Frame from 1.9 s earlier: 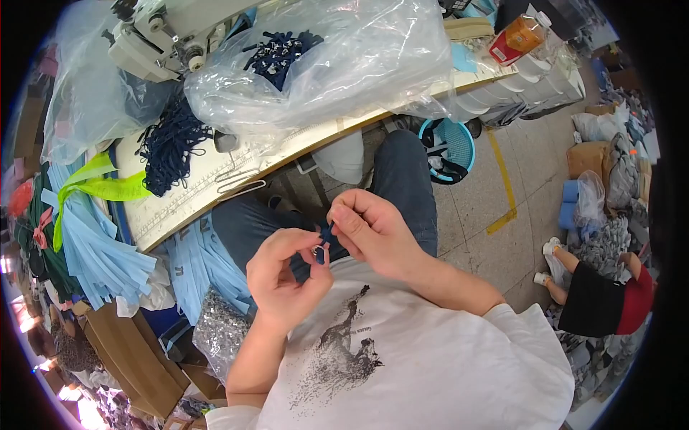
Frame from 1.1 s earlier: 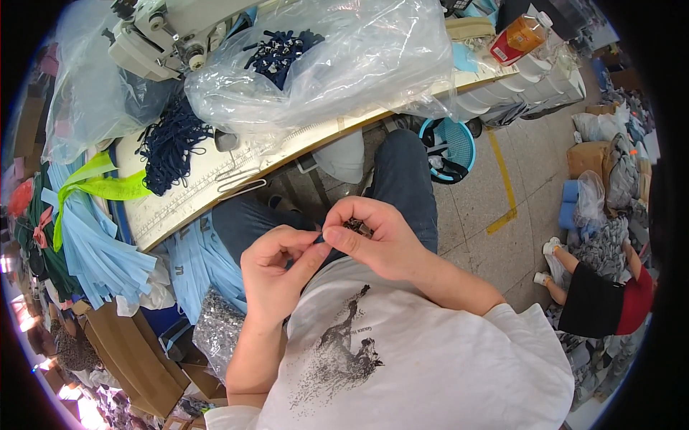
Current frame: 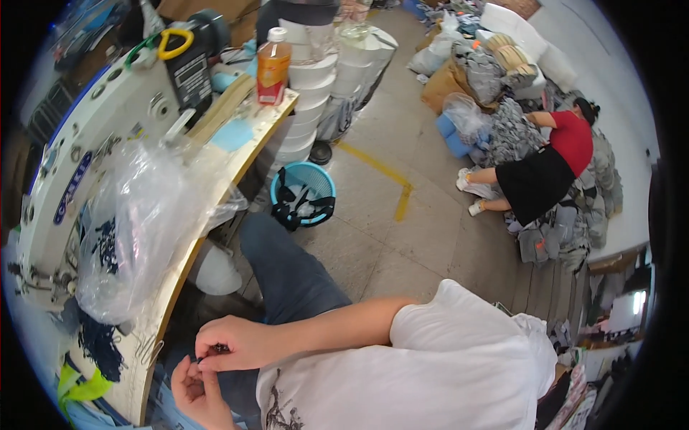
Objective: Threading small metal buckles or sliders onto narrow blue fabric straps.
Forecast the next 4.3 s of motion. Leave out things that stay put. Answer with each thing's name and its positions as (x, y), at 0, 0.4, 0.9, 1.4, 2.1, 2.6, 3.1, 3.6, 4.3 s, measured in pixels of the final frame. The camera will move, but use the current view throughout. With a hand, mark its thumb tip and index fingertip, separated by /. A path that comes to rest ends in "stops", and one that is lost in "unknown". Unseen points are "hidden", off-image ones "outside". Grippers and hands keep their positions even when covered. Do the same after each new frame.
navy fabric strap: (198, 362) (198, 361) (198, 358) (198, 356) (197, 352) (195, 350) (214, 345) (211, 361) hidden
handful of small metal sliders: (219, 349) (214, 339) (211, 332) (212, 326) (214, 327) (213, 327) (245, 345) (244, 348) (244, 351)
small metal slider: hidden hidden hidden hidden (205, 361) (197, 357) (213, 357) (212, 376) hidden
left hand: (205, 366)/(190, 360) (202, 361)/(190, 354) (199, 365)/(189, 357) (203, 361)/(193, 349) (205, 358)/(189, 347) (205, 357)/(193, 353) (224, 361)/(201, 355) (225, 374)/(207, 372) (58, 315)/(55, 304)
right hand: (208, 368)/(208, 358) (200, 356)/(205, 350) (193, 347)/(199, 345) (191, 337)/(193, 337) (190, 337)/(193, 341) (188, 335)/(191, 339) (211, 324)/(214, 330) (206, 338)/(210, 343) (224, 340)/(221, 347)

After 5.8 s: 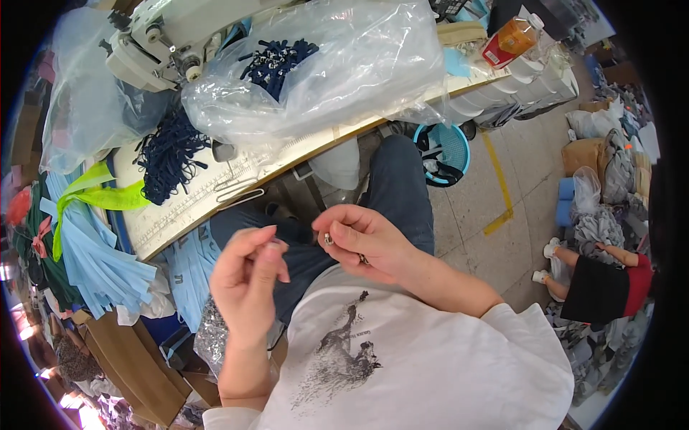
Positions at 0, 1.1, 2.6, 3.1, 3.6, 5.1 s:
navy fabric strap: (273, 241) (319, 248) (316, 246) (318, 244) (313, 250) (322, 237)
handful of small metal sliders: (362, 258) (356, 237) (360, 238) (364, 238) (360, 228) (362, 225)
left hand: (263, 246)/(263, 227) (314, 257)/(311, 251) (310, 251)/(308, 243) (314, 253)/(297, 233) (316, 254)/(307, 239) (314, 246)/(309, 232)
right hand: (339, 225)/(323, 234) (331, 252)/(333, 243) (328, 257)/(330, 242) (328, 256)/(331, 240) (333, 240)/(326, 225) (338, 230)/(332, 226)

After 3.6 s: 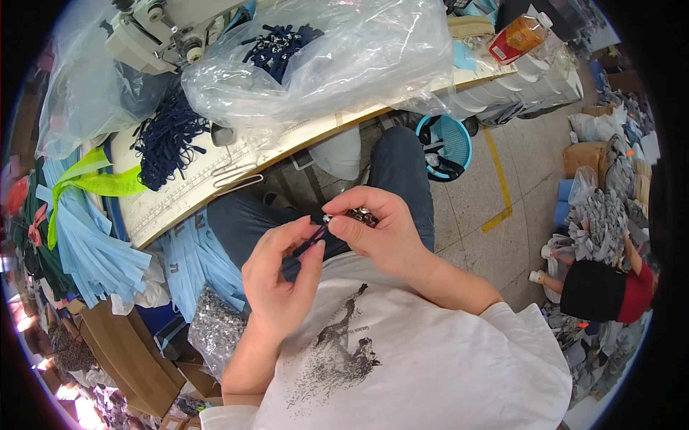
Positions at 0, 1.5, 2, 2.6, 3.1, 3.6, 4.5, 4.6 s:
navy fabric strap: (312, 239) (321, 225) (320, 225) (317, 222) (326, 228) (330, 233) (315, 226) (298, 229)
handful of small metal sliders: (362, 217) (364, 214) (359, 216) (356, 216) hidden hidden (363, 222) (344, 223)
left hand: (315, 243)/(306, 227) (313, 234)/(309, 220) (308, 232)/(307, 222) (312, 233)/(310, 221) (318, 241)/(315, 227) (320, 242)/(316, 232) (302, 238)/(300, 227) (290, 238)/(288, 228)
right hand: (333, 228)/(327, 214) (339, 218)/(333, 214) (337, 223)/(327, 220) (331, 225)/(326, 218) (336, 211)/(327, 223) (335, 219)/(332, 224) (327, 235)/(318, 222) (316, 238)/(307, 229)

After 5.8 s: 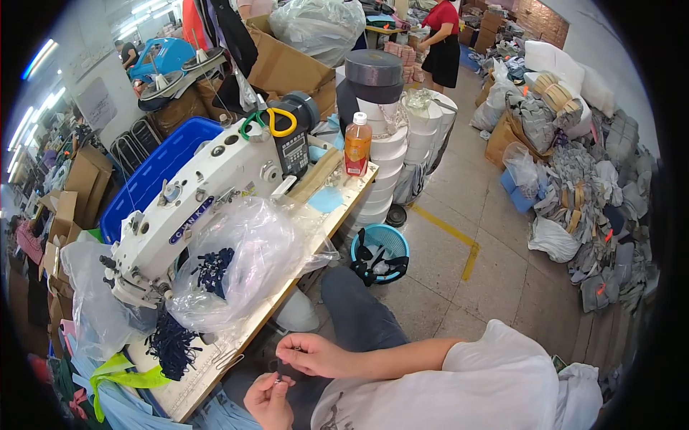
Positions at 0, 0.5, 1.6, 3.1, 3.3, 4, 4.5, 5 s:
navy fabric strap: hidden hidden hidden hidden hidden (249, 375) (282, 379) (283, 381)
left hand: (283, 383)/(275, 374) (284, 373)/(273, 365) (296, 387)/(279, 373) (197, 368)/(192, 368) (176, 369)/(177, 372) (249, 382)/(239, 375) (280, 388)/(274, 382) (279, 385)/(277, 385)
right hand: (282, 353)/(279, 357) (283, 350)/(282, 357) (291, 356)/(292, 359) (288, 359)/(288, 373) (285, 366)/(285, 377) (293, 362)/(285, 365) (293, 371)/(285, 372) (292, 382)/(284, 374)

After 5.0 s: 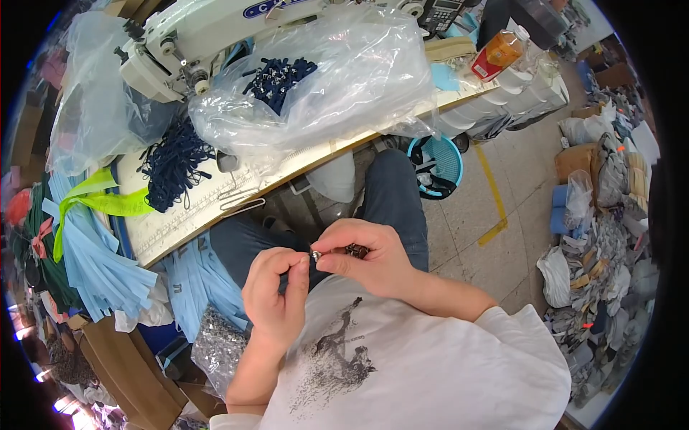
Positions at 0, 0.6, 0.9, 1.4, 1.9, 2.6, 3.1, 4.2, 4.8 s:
navy fabric strap: (309, 257) (302, 252) (306, 251) (311, 249) (303, 251) (292, 250) (294, 249) (314, 250) hidden
handful of small metal sliders: (353, 252) (345, 243) (340, 238) (339, 234) (337, 244) (333, 247) (333, 245) hidden (348, 260)
small metal slider: (315, 255) (309, 254) (308, 255) (306, 257) hidden hidden hidden (294, 265) hidden
left hand: (301, 261)/(299, 260) (303, 262)/(300, 252) (307, 260)/(308, 248) (307, 266)/(301, 255) (305, 259)/(297, 249) (290, 253)/(283, 246) (291, 253)/(282, 239) (305, 265)/(294, 255) (231, 98)/(218, 74)
right hand: (322, 264)/(316, 248) (319, 261)/(316, 251) (318, 246)/(311, 248) (319, 235)/(313, 234) (316, 249)/(306, 244) (308, 258)/(302, 258) (307, 254)/(304, 250) (334, 234)/(331, 240) (334, 231)/(328, 238)

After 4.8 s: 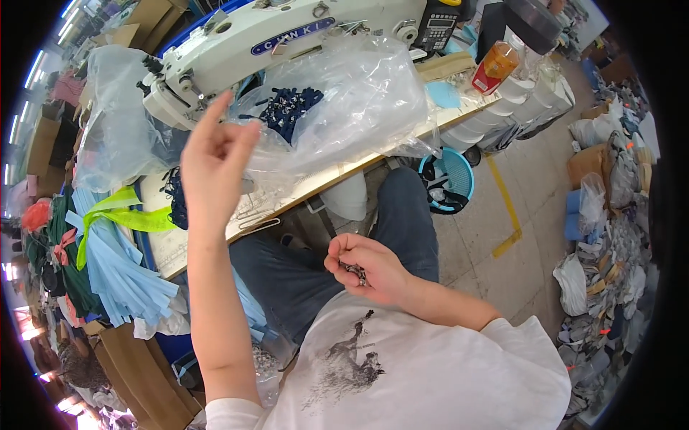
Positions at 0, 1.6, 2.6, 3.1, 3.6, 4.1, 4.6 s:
navy fabric strap: hidden (305, 259) (320, 257) (327, 260) stops
handful of small metal sliders: (355, 273) (363, 276) (353, 253) (355, 252) (357, 251) (360, 250) hidden
small metal slider: hidden (331, 259) (323, 254) (320, 270) hidden hidden hidden
left hand: (246, 129)/(234, 106) (305, 269)/(302, 257) (318, 262)/(315, 255) (323, 271)/(315, 262) (322, 264)/(317, 255) (321, 270)/(316, 260) (319, 266)/(312, 260)
right hand: (343, 246)/(337, 253) (341, 248)/(330, 259) (331, 252)/(324, 256) (338, 238)/(332, 246) (339, 243)/(335, 249) (335, 251)/(333, 252) (333, 253)/(325, 250)

